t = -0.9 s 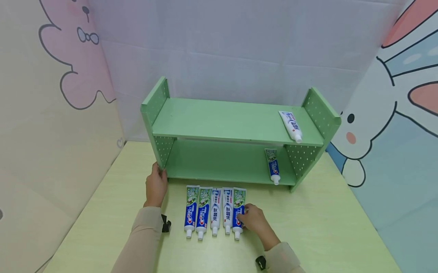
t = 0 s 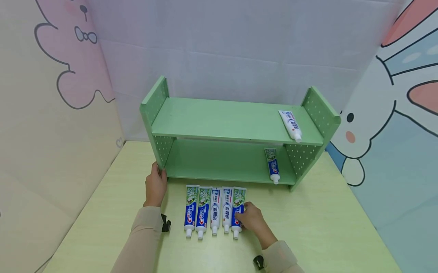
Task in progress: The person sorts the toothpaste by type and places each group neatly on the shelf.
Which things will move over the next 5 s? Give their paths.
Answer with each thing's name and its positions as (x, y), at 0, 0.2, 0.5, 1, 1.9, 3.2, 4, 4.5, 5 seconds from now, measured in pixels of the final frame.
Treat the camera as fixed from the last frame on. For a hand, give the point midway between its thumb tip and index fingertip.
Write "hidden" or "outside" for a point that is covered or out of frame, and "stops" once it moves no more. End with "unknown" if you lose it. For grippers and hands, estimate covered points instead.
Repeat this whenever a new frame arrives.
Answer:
green and blue toothpaste tube: (237, 212) (237, 212) (238, 212) (238, 212) (241, 212) (244, 210) (249, 194) (252, 183) (251, 177)
right hand: (239, 210) (239, 210) (239, 209) (239, 209) (243, 209) (247, 208) (251, 192) (253, 181) (252, 174)

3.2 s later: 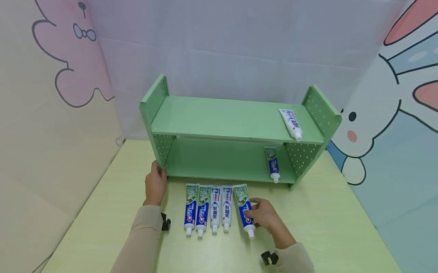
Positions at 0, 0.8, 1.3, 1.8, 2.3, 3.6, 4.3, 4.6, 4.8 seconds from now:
green and blue toothpaste tube: (244, 209) (249, 193) (252, 182) (251, 176) (250, 173) (251, 166) stops
right hand: (246, 207) (250, 191) (253, 180) (252, 173) (251, 170) (252, 163) stops

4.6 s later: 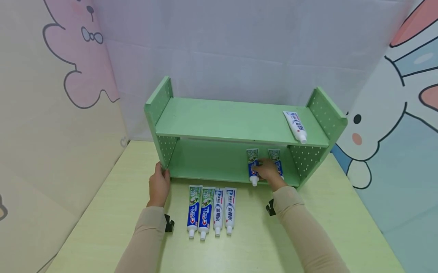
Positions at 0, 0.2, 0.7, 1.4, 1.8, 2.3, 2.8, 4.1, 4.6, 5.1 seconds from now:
right hand: (254, 164) (255, 163) (256, 164) (256, 164) (258, 163) (260, 163) (258, 163) (248, 175) (241, 185) (237, 196)

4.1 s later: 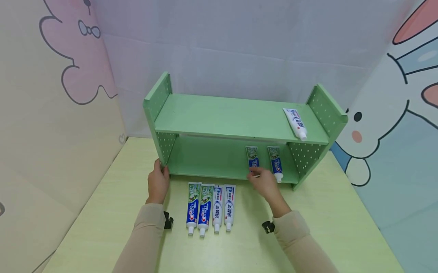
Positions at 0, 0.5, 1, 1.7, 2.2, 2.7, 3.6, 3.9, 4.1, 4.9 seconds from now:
right hand: (247, 172) (241, 183) (236, 193) (233, 201) (232, 203) stops

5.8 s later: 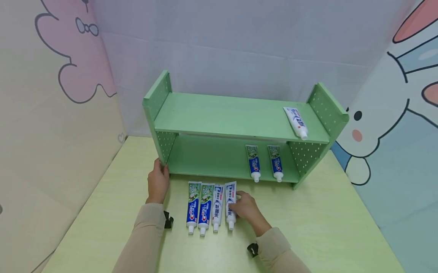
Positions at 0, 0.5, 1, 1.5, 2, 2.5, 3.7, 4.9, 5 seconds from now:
white toothpaste tube: (231, 205) (231, 204) (232, 201) (236, 196) (238, 193) (241, 189) (251, 171) (257, 149) (257, 148)
right hand: (232, 199) (231, 198) (233, 195) (236, 190) (238, 187) (241, 183) (252, 164) (258, 142) (258, 139)

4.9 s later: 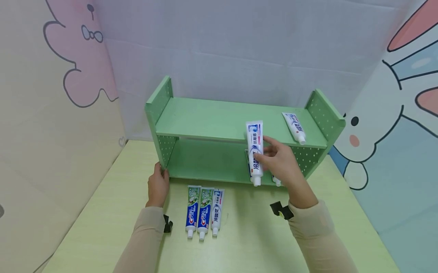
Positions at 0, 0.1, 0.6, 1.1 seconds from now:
white toothpaste tube: (256, 152) (256, 151) (256, 141) (257, 134)
right hand: (257, 145) (257, 143) (258, 134) (260, 128)

